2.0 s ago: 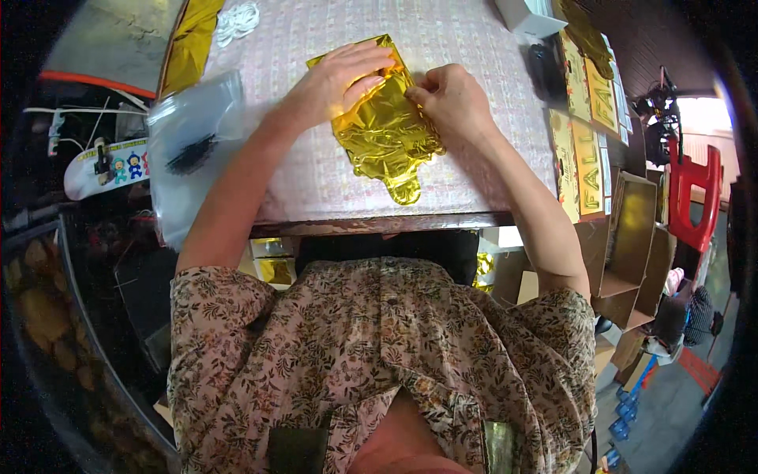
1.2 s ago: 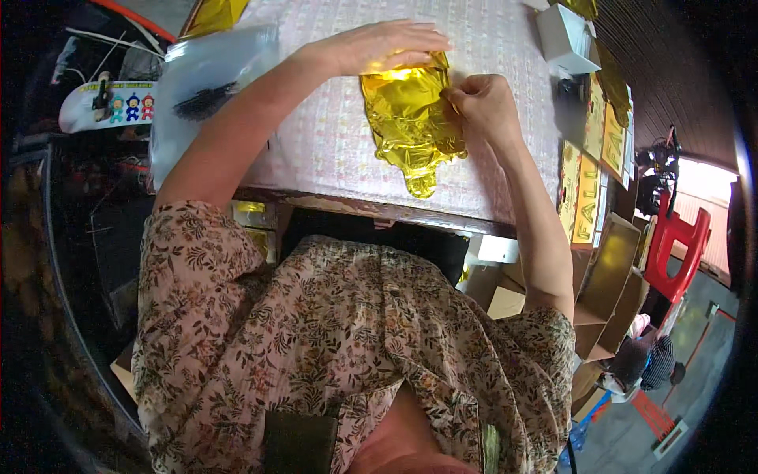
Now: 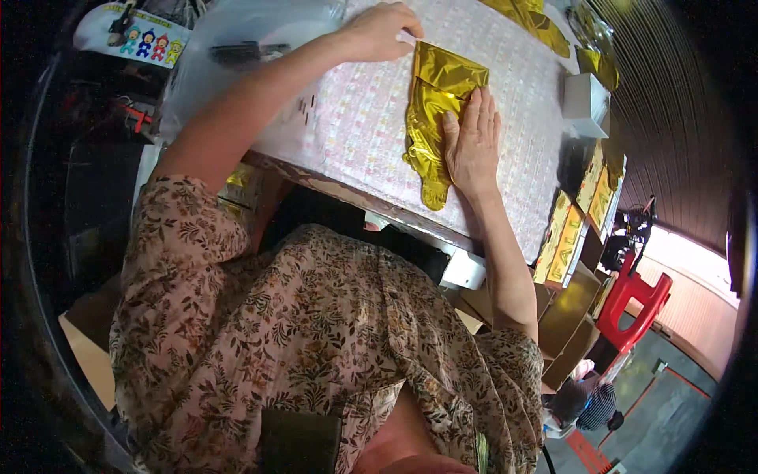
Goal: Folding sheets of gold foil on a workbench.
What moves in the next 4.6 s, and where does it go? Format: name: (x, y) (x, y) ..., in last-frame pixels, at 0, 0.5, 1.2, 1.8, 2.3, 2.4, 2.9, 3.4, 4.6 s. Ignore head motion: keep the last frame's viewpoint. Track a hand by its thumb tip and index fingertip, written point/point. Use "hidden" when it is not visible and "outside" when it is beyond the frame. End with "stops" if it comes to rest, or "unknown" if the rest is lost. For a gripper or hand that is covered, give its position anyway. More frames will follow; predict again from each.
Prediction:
left hand: (405, 41)/(417, 33) (420, 41)/(419, 33) (420, 32)/(421, 32) (465, 76)/(489, 62) unknown

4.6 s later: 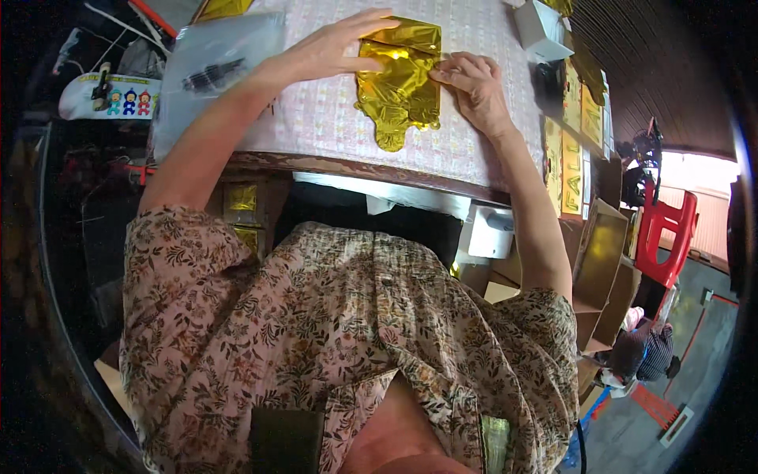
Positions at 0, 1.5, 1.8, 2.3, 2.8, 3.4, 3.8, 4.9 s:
gold foil balloon: (399, 78) (397, 64) (398, 71) (396, 55) stops
left hand: (373, 68)/(395, 28) (347, 79)/(362, 68) (355, 79)/(364, 68) (360, 73)/(354, 65) (361, 79)/(345, 73) (364, 68)/(343, 73) stops
right hand: (450, 82)/(431, 73) (444, 90)/(439, 75) (445, 91)/(438, 77) (430, 92)/(435, 72) (428, 91)/(433, 86) (430, 83)/(433, 85) (432, 77)/(435, 78) (377, 78)/(412, 42)

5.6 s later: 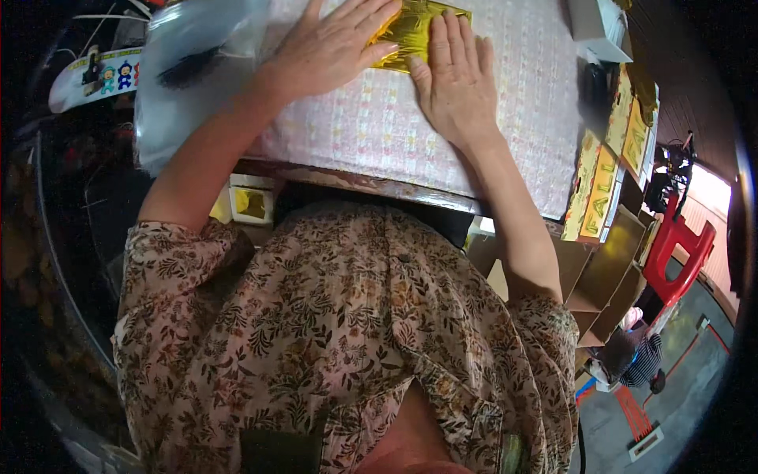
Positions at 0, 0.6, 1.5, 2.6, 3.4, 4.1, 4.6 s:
gold foil balloon: (412, 36) (419, 32) (408, 73) (400, 67) (443, 50) (435, 55) (422, 60)
left hand: (385, 51)/outside (381, 38)/outside (317, 97)/(364, 64) (365, 15)/outside (379, 51)/(380, 38) outside outside
right hand: (409, 59)/(439, 18) (448, 90)/(496, 21) (437, 125)/(468, 45) (467, 59)/(457, 42) (487, 10)/(506, 0) (479, 28)/(507, 6) (419, 19)/outside

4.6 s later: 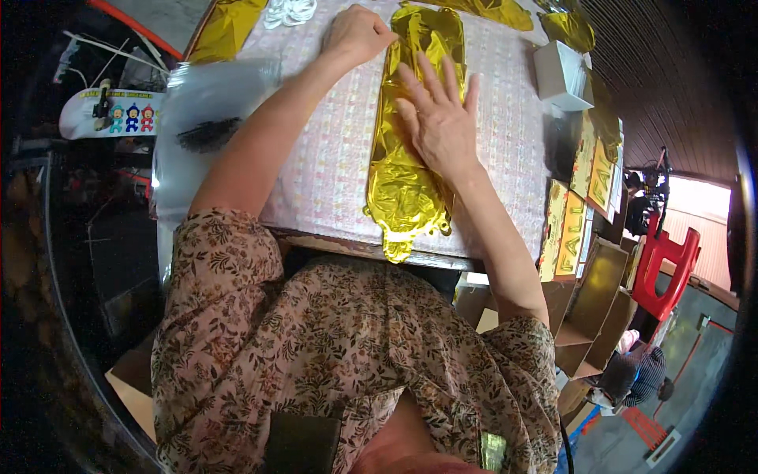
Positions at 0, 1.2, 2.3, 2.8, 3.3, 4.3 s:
gold foil balloon: (410, 133) (410, 134) (422, 134) (431, 131) stops
left hand: (391, 38)/(375, 34) (402, 75)/(408, 60) (392, 81)/(415, 63) (396, 70)/(412, 55) (394, 59)/(397, 42) (444, 64)/(452, 57)
right hand: (407, 98)/(419, 61) (412, 97)/(439, 89) (471, 84)/(475, 60) (420, 106)/(427, 74) (419, 105)/(427, 76) (427, 103)/(439, 74)

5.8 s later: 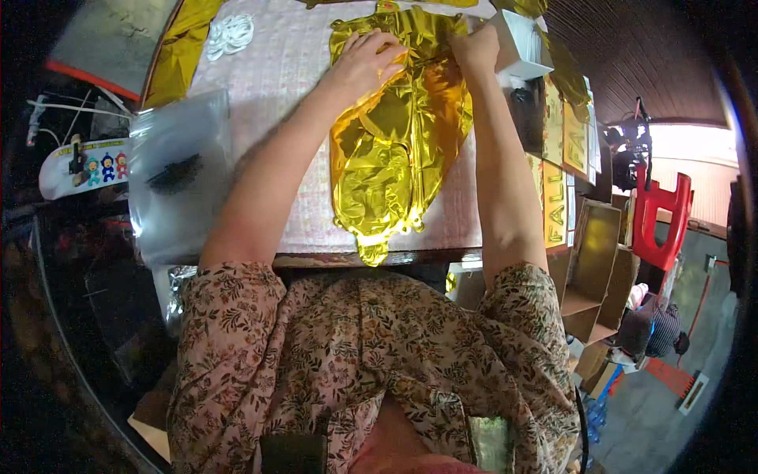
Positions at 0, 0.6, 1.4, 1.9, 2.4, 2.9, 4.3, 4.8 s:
left hand: (399, 67)/(403, 48) (400, 67)/(398, 52) (400, 67)/(401, 49) (401, 68)/(396, 50) (389, 53)/(380, 43) (396, 58)/(398, 45) (390, 61)/(403, 47) (392, 60)/(405, 48)
right hand: (442, 25)/(468, 29) (432, 79)/(413, 46) (437, 75)/(412, 44) (433, 76)/(410, 51) (427, 70)/(408, 54) (431, 71)/(405, 52) (566, 380)/(564, 361) (439, 99)/(438, 63)

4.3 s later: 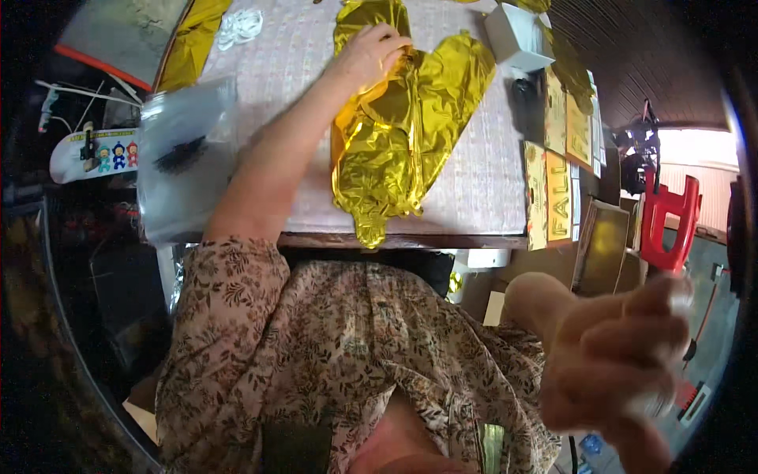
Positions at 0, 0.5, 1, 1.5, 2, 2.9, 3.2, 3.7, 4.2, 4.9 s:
left hand: (395, 57)/(408, 44) (397, 57)/(409, 46) (401, 54)/(410, 45) (401, 44)/(402, 39) (399, 59)/(406, 40) (401, 62)/(408, 46) (402, 61)/(408, 44) (408, 67)/(413, 48) (400, 64)/(407, 47) (389, 62)/(401, 41)
right hand: (563, 363)/(561, 340) (440, 93)/(440, 58) (417, 79)/(415, 55) (415, 81)/(416, 60) (412, 78)/(410, 54) (468, 89)/(491, 93) (476, 79)/(487, 90) (477, 74)/(505, 66) (478, 80)/(503, 69) (419, 68)/(426, 41)

